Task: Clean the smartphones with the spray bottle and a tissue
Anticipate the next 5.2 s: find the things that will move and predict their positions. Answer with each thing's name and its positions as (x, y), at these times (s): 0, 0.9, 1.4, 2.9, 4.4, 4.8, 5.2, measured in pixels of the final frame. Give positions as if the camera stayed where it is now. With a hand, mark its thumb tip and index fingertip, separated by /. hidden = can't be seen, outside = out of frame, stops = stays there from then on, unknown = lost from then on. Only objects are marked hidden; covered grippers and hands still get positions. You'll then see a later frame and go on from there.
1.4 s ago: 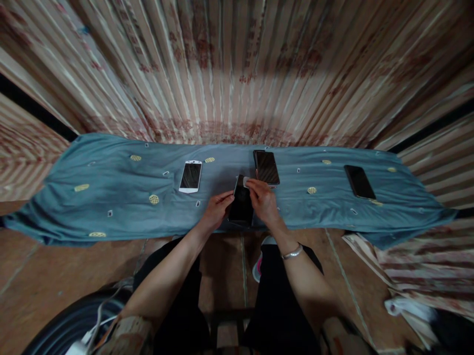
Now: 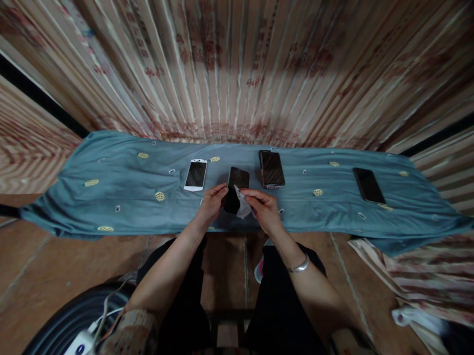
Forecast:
black smartphone: (236, 189) (241, 203) (242, 200) (227, 180) (278, 171) (275, 168) (274, 169)
white tissue: (242, 203) (243, 183) (255, 187) (244, 205) (288, 197) hidden hidden
left hand: (232, 188)/(231, 185) (242, 199)/(244, 195) (238, 197)/(240, 192) (219, 178)/(217, 177) (266, 189)/(264, 179) (270, 187)/(269, 178) (271, 190)/(270, 178)
right hand: (244, 197)/(238, 193) (248, 194)/(238, 181) (256, 186)/(253, 180) (241, 194)/(240, 198) (287, 180)/(289, 188) unknown

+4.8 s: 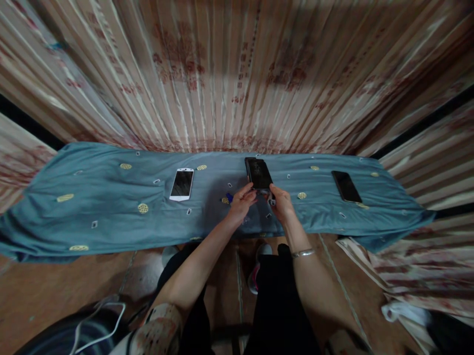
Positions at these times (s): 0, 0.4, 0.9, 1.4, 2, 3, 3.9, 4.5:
white tissue: hidden hidden hidden hidden (251, 188) (218, 199) (206, 200) (200, 214)
clear spray bottle with blue cap: (233, 201) (233, 201) (233, 201) (233, 201) (233, 201) hidden (236, 202) (225, 221)
left hand: (256, 193)/(255, 185) (258, 196)/(256, 185) (262, 199)/(258, 183) (264, 199)/(258, 183) (241, 191)/(242, 190) (214, 203)/(212, 196) (205, 202)/(201, 198) (197, 214)/(195, 211)

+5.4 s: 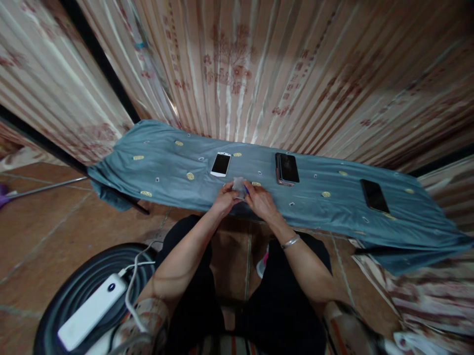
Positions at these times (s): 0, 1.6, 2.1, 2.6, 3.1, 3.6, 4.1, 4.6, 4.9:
white smartphone: (221, 164) (221, 164) (221, 163) (229, 174) (240, 189) (238, 198) (236, 183) (237, 187) (236, 195)
white tissue: (238, 186) (246, 181) (244, 185) (245, 184) (261, 181) (243, 172) (225, 184) (233, 178) (239, 173)
clear spray bottle with blue cap: (250, 195) (266, 192) stops
left hand: (239, 195)/(240, 183) (222, 180)/(216, 173) (226, 175)/(220, 159) unknown
right hand: (248, 195)/(244, 182) (254, 178)/(251, 174) (252, 182)/(249, 177) (252, 180)/(249, 178) (265, 177)/(261, 177) (242, 182)/(241, 171) (223, 199)/(223, 182) (229, 193)/(232, 176) (236, 185)/(241, 170)

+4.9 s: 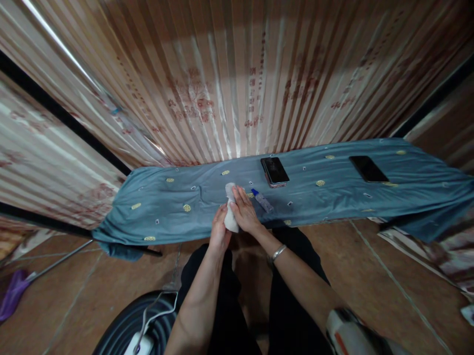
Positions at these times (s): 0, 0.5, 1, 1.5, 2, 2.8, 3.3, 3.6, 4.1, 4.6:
white smartphone: (232, 215) (226, 209) (224, 205) (230, 202) (229, 205) (228, 210) (229, 209) (225, 206) (220, 204) (226, 204)
white tissue: (230, 191) (233, 194) (220, 212) (221, 208) (229, 195) (233, 191) (235, 192) (229, 201) (222, 214) (220, 208)
left hand: (228, 205)/(227, 204) (221, 206)/(221, 204) (212, 204)/(219, 203) (212, 202)/(227, 203) unknown
right hand: (230, 204)/(232, 188) (231, 209)/(235, 193) (222, 230)/(221, 209) (226, 222)/(218, 209) (231, 208)/(226, 195) (236, 201)/(233, 190) (235, 201)/(234, 192) (230, 210)/(229, 199) (223, 230)/(220, 211) (226, 222)/(221, 204)

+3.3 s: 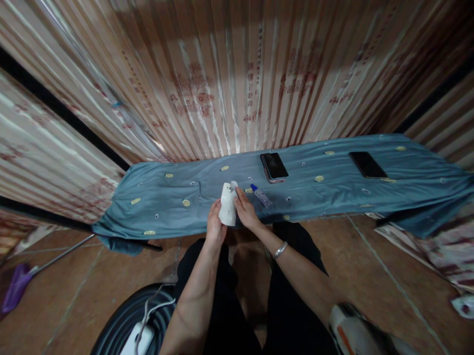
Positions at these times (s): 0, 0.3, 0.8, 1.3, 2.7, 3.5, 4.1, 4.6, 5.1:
white smartphone: (227, 204) (224, 201) (219, 199) (225, 199) (230, 205) (226, 203) (226, 200) (228, 208) (231, 211)
white tissue: (234, 187) (228, 196) (221, 209) (219, 203) (237, 189) (231, 195) (219, 205) (220, 195) (229, 186)
left hand: (222, 201)/(221, 199) (219, 200)/(218, 198) (211, 201)/(211, 197) (212, 198)/(220, 199) (228, 203)/(227, 198) (224, 201)/(222, 196) (211, 198)/(222, 199) (219, 197)/(225, 197) (231, 204)/(229, 199)
right hand: (234, 196)/(233, 187) (229, 205)/(228, 194) (222, 225)/(219, 206) (225, 216)/(220, 199) (235, 193)/(234, 185) (230, 201)/(229, 192) (226, 218)/(216, 204) (229, 209)/(219, 197) (237, 199)/(229, 184)

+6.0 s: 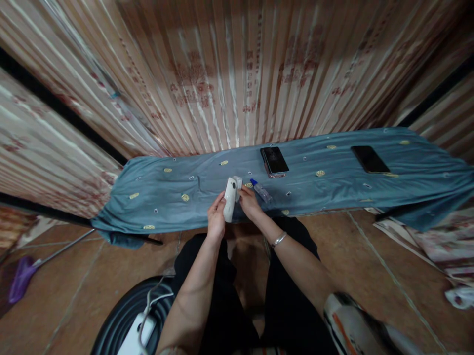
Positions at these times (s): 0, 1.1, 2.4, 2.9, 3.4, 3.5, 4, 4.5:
white smartphone: (230, 199) (229, 194) (236, 186) (233, 196) (233, 194) (232, 197) (226, 199) (243, 205)
white tissue: (238, 186) hidden (228, 202) (232, 208) (235, 214) (236, 219) (251, 199) (246, 181)
left hand: (226, 197)/(226, 192) (230, 199)/(228, 192) (203, 190)/(220, 192) (211, 184)/(237, 188) (217, 183)/(237, 180) (214, 186)/(235, 182) (211, 186)/(230, 184) (234, 189)/(246, 187)
right hand: (235, 189)/(231, 186) (227, 202)/(223, 209) (249, 184)/(228, 190) (246, 192)/(224, 201) (245, 191)/(223, 206) (242, 194)/(225, 212) (253, 192)/(252, 196) (247, 190)/(244, 180)

